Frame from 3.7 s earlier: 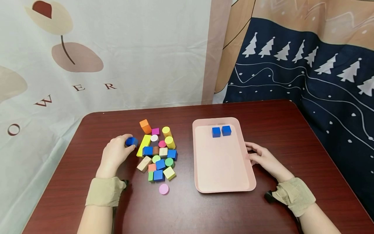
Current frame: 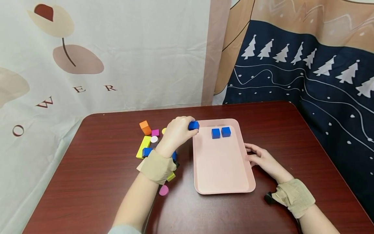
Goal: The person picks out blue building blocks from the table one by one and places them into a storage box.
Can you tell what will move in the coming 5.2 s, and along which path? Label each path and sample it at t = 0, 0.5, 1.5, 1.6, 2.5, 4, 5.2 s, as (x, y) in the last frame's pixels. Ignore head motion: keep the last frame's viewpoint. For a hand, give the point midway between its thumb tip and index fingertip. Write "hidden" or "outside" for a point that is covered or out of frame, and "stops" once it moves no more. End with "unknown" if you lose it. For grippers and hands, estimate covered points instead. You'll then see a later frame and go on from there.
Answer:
blue cube block: (193, 126) (199, 128) (203, 131) stops
left hand: (191, 127) (196, 128) (199, 133) (199, 134) (199, 135) (192, 130) (156, 134)

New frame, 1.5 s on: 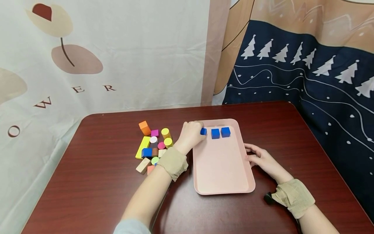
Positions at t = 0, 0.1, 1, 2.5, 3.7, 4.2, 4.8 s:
left hand: (199, 133) (199, 134) (199, 135) (192, 130) (155, 134) (147, 139) (143, 143)

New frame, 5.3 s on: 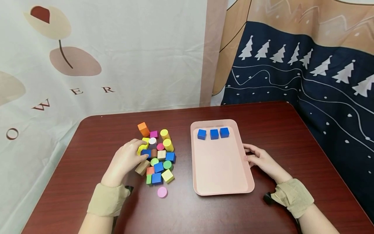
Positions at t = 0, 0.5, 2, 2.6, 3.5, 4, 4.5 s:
blue cube block: (147, 154) (147, 154) (143, 148) (143, 145) (149, 139) (155, 133) (160, 131)
left hand: (141, 151) (140, 154) (138, 149) (139, 145) (147, 139) (153, 132) (158, 130)

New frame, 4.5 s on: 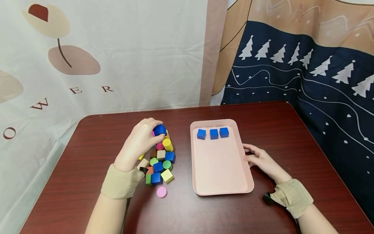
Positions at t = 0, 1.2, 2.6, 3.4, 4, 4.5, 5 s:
blue cube block: (160, 131) (179, 133) (197, 138) (202, 139) (205, 141) (205, 143) (205, 144)
left hand: (158, 130) (178, 132) (195, 139) (201, 141) (201, 143) (200, 145) (199, 145)

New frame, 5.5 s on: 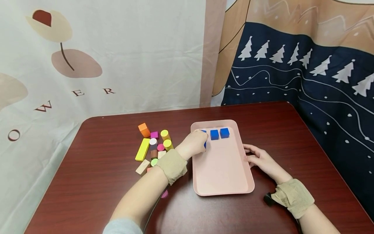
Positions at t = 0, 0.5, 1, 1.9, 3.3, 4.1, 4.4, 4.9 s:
left hand: (199, 146) (200, 145) (202, 143) (189, 141) unknown

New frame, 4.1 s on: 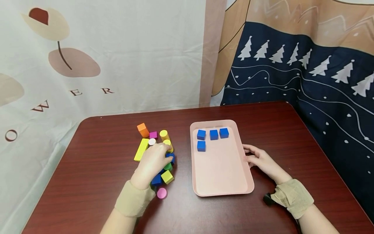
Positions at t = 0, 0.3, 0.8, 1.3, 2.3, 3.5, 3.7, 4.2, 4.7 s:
blue cube block: (171, 158) (171, 158) (171, 158) (172, 158) (173, 158) (182, 147) (185, 145) (193, 142) (201, 138)
left hand: (167, 155) (168, 158) (167, 160) (167, 160) (168, 159) (178, 148) (181, 147) (189, 143) (199, 139)

